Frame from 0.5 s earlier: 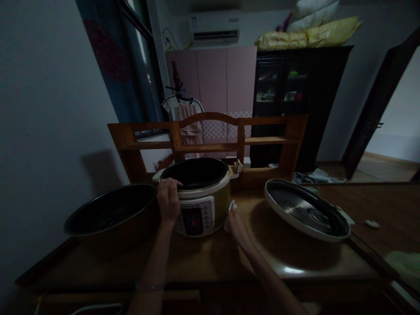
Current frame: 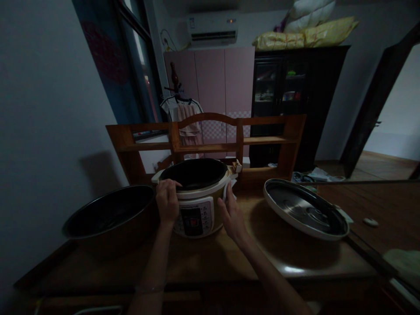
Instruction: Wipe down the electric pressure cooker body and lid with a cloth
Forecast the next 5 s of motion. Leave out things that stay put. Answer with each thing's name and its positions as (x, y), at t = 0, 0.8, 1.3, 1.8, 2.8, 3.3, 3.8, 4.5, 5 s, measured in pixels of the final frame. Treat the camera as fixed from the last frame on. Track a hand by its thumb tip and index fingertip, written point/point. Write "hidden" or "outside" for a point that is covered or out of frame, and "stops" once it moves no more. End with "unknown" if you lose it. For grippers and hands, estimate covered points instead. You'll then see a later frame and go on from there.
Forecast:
white cloth: (229, 188) (228, 192) (229, 185) (230, 184) (223, 197) (224, 201) (228, 207) (223, 226) (212, 235)
right hand: (220, 199)/(230, 182) (216, 205)/(230, 186) (214, 200)/(229, 180) (214, 199)/(230, 178) (204, 220)/(219, 192) (205, 226)/(218, 199) (219, 218)/(228, 203) (223, 218)/(218, 216) (206, 238)/(218, 225)

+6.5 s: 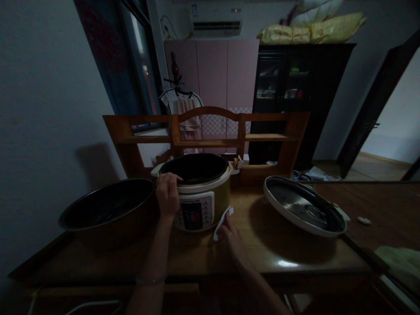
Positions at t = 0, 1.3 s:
white cloth: (223, 221) (212, 238)
right hand: (222, 225)/(221, 208) (212, 247)/(211, 220)

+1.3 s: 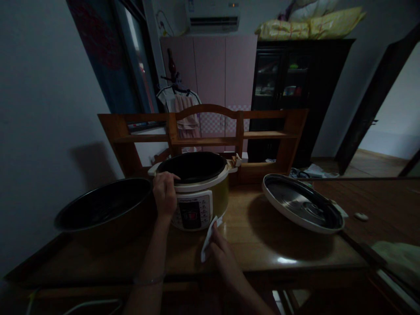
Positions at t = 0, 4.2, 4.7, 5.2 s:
white cloth: (210, 236) (237, 227) stops
olive and white pressure cooker body: (193, 191) (203, 192) stops

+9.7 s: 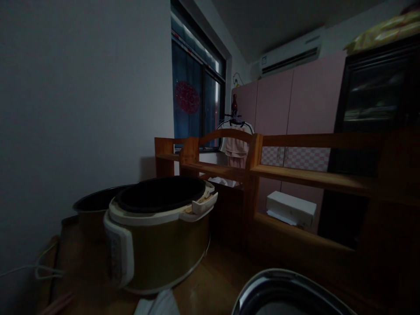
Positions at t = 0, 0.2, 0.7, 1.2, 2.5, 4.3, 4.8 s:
white cloth: (158, 305) (158, 305) (158, 305) (158, 305) (171, 226) (163, 252) (157, 255)
olive and white pressure cooker body: (162, 234) (162, 234) (162, 234) (162, 234) (154, 226) (132, 224) (132, 224)

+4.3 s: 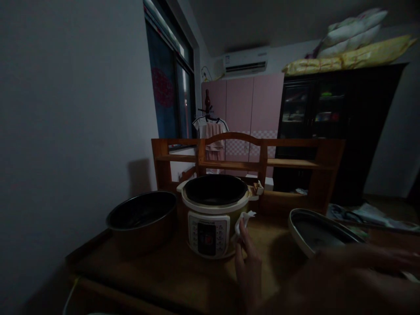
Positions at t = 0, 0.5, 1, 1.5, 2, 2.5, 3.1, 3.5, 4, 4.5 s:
white cloth: (243, 222) (242, 224) (241, 229) (241, 235) (247, 214) (249, 213) (245, 229) (242, 239) (236, 213) (246, 236)
right hand: (238, 242)/(241, 222) (239, 242)/(241, 221) (238, 243)/(243, 223) (241, 242)/(243, 223) (236, 229)/(248, 212) (246, 221)/(249, 210) unknown

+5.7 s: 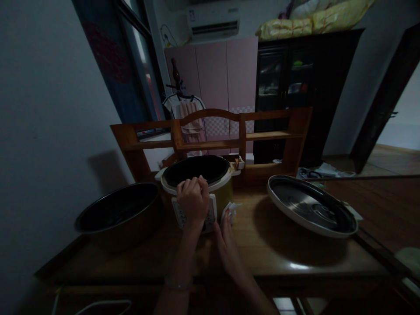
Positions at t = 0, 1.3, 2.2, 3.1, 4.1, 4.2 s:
white cloth: (230, 213) (257, 207) (224, 208) (239, 199) (235, 203) (238, 197)
olive and white pressure cooker body: (198, 194) (208, 196) stops
left hand: (202, 180)/(206, 184) (181, 177)/(185, 183) (183, 179)/(191, 186) (179, 179)/(191, 185) (144, 183)/(167, 159) (146, 181)/(168, 159)
right hand: (216, 223)/(228, 207) (249, 223)/(255, 206) (204, 235)/(215, 209) (221, 219)/(237, 199) (213, 228)/(230, 203) (214, 220)/(235, 197)

